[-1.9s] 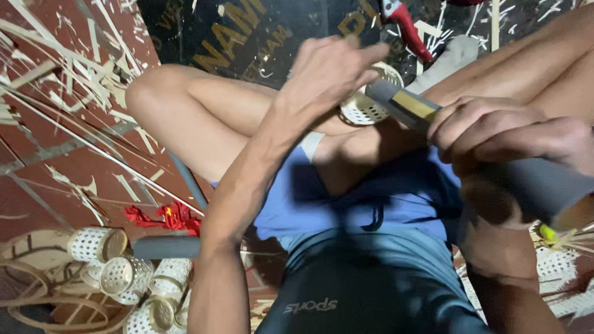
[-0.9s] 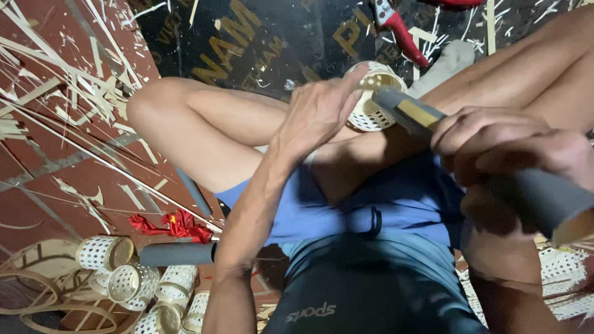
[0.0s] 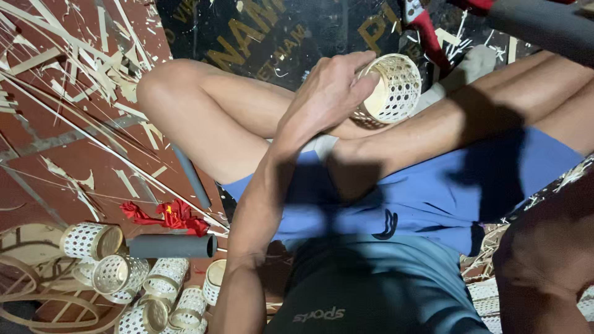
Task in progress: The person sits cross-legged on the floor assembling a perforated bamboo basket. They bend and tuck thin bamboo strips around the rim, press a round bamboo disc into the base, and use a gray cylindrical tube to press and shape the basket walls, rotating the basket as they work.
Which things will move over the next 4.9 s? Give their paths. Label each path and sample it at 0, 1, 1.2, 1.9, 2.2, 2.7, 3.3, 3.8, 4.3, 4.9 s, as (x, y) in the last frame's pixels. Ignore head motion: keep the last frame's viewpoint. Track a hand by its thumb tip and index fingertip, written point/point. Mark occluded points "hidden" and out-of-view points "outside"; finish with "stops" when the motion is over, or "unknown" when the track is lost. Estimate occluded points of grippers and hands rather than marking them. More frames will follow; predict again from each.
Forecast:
small perforated bamboo basket: (385, 90) (381, 81) (374, 75) (385, 84) (361, 83) (359, 91) (352, 89) (354, 91) (368, 100) (365, 104)
long gray tube with yellow tape: (548, 26) outside outside (429, 16) stops
left hand: (376, 71)/(375, 53) (367, 52)/(370, 40) (368, 40)/(370, 32) (379, 59)/(379, 24) (356, 122)/(354, 68) (343, 128)/(358, 89) (338, 110)/(349, 79) (339, 112)/(350, 83) (343, 112)/(356, 86) (334, 121)/(346, 99)

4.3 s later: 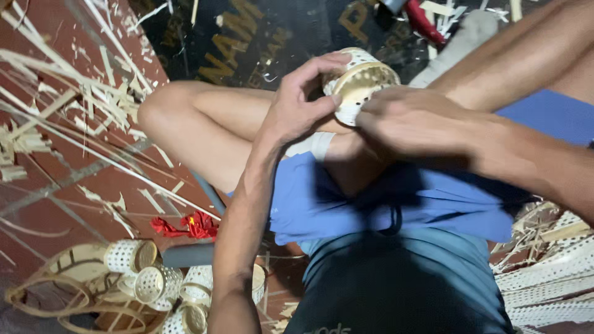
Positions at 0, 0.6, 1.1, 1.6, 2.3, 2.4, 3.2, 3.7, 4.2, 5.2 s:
small perforated bamboo basket: (362, 85) (360, 89) (355, 74) (363, 77) (363, 75) (364, 74) (363, 67) (372, 67) (356, 78) (358, 53)
left hand: (338, 102)/(347, 73) (330, 113)/(338, 88) (335, 98)/(341, 72) (336, 91)/(346, 65) (337, 86)/(349, 60) (338, 85)/(349, 59) (338, 74)/(348, 47) (343, 71)/(348, 52) (345, 120)/(338, 100) (374, 80)/(372, 85)
right hand: (393, 140)/(372, 125) (382, 159)/(370, 139) (348, 112)/(351, 108) (346, 104)/(340, 97) (347, 102)/(336, 93) (347, 102)/(337, 93) (349, 94)/(345, 91) (365, 107)/(364, 106) (389, 84)/(383, 63) (387, 43)/(383, 41)

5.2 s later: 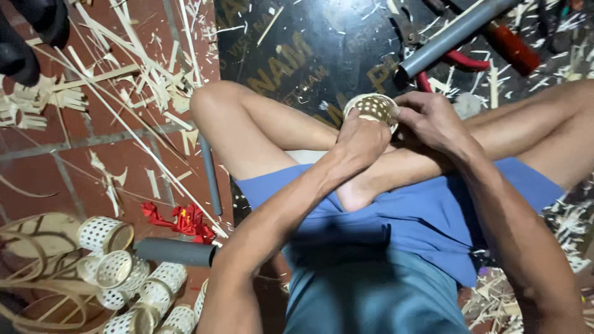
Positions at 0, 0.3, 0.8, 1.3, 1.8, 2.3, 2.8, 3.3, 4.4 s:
long gray tube with yellow tape: (459, 32) (459, 32) (480, 14) (498, 136) (412, 126) (409, 115) (400, 112) (420, 120) (436, 125)
left hand: (379, 137)/(376, 141) (378, 137)/(373, 141) (383, 136)/(376, 140) (397, 140)/(391, 142) (404, 142)/(398, 143) (405, 144)/(398, 143) (405, 142)/(396, 143) (403, 147)/(392, 145) (371, 161)/(366, 160)
right hand: (395, 110)/(392, 108) (398, 111)/(396, 111) (425, 70)/(421, 37) (508, 174)/(521, 142) (417, 144)/(425, 126) (414, 122)/(426, 108) (410, 131)/(419, 113) (410, 127)/(419, 119) (429, 137)/(437, 122)

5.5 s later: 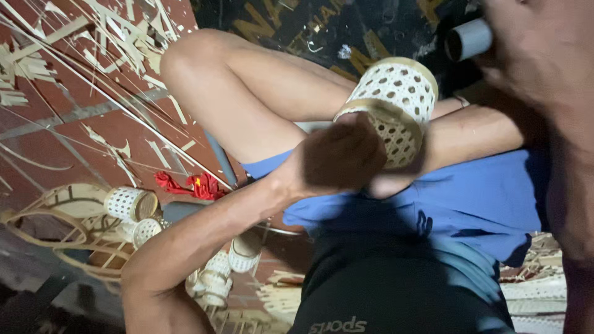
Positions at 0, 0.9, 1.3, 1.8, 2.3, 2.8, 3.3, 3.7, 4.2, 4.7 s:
small perforated bamboo basket: (390, 111) (430, 161) (440, 166) (411, 64) (422, 44) (422, 46) (423, 43) (427, 41) (424, 53) (419, 79)
long gray tube with yellow tape: (475, 39) outside stops
left hand: (369, 160)/(372, 145) (367, 178)/(374, 182) (377, 187)/(384, 184) (395, 109)/(389, 100) (389, 110)/(394, 89) (388, 112)/(391, 98) (391, 114)/(392, 100) (391, 111)/(389, 98) (390, 112)/(391, 106) (387, 132)/(385, 124)
right hand: (473, 49)/outside (506, 96)/(484, 95) (514, 103)/(492, 100) (459, 36)/(455, 11) (442, 99)/(442, 92) (444, 101)/(449, 94) (440, 101)/(441, 87) (445, 96)/(443, 85) (451, 110)/(444, 102) (488, 135)/(469, 111)

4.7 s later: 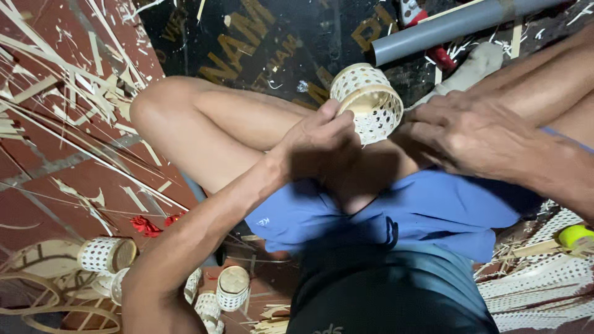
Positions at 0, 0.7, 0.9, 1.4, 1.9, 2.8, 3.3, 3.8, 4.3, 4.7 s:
small perforated bamboo basket: (367, 102) (362, 91) (362, 83) (354, 71) (350, 61) (357, 50) (358, 60) (363, 66) (374, 57) (373, 56)
long gray tube with yellow tape: (469, 19) (469, 19) (469, 19) (469, 19) (469, 19) (469, 19) (469, 19) outside (499, 109) (409, 113)
left hand: (348, 150)/(344, 142) (384, 138)/(383, 113) (374, 111)/(371, 106) (358, 110)/(356, 98) (355, 102)/(354, 83) (360, 91)/(361, 86) (359, 103)/(366, 93) (370, 100)/(373, 89) (399, 89)/(397, 91) (406, 86)/(403, 88)
right hand: (432, 142)/(413, 124) (395, 130)/(392, 111) (388, 122)/(396, 111) (382, 111)/(396, 98) (381, 103)/(393, 88) (387, 88)/(392, 75) (411, 89)/(399, 75) outside (535, 136)/(547, 103) (412, 122)/(434, 94)

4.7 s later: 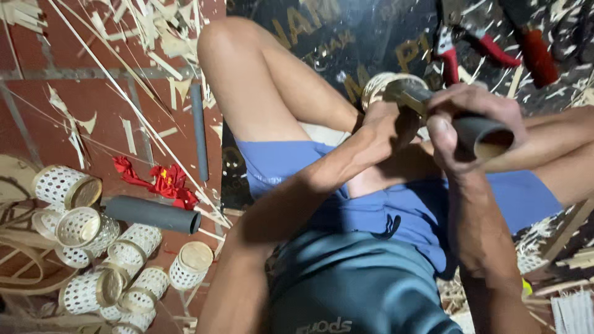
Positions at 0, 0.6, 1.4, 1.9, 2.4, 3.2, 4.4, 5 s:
small perforated bamboo basket: (390, 93) (378, 95) (382, 90) (383, 99) (382, 111) (366, 106) (396, 114) (402, 114)
long gray tube with yellow tape: (445, 113) (440, 98) (452, 109) (583, 154) (530, 171) (457, 102) (467, 100) (508, 191)
left hand: (409, 124)/(406, 126) (410, 117)/(405, 119) (398, 124)/(391, 126) (390, 128)/(382, 129) (376, 154)/(369, 156) (382, 150)/(378, 147) (376, 114)/(379, 93) (385, 141)/(389, 102)
right hand: (440, 125)/(461, 109) (419, 92)/(430, 75) (423, 101)/(436, 94) (546, 178)/(565, 156) (538, 206)/(533, 191) (434, 114)/(442, 102) (470, 111)/(465, 92) (537, 265)/(538, 250)

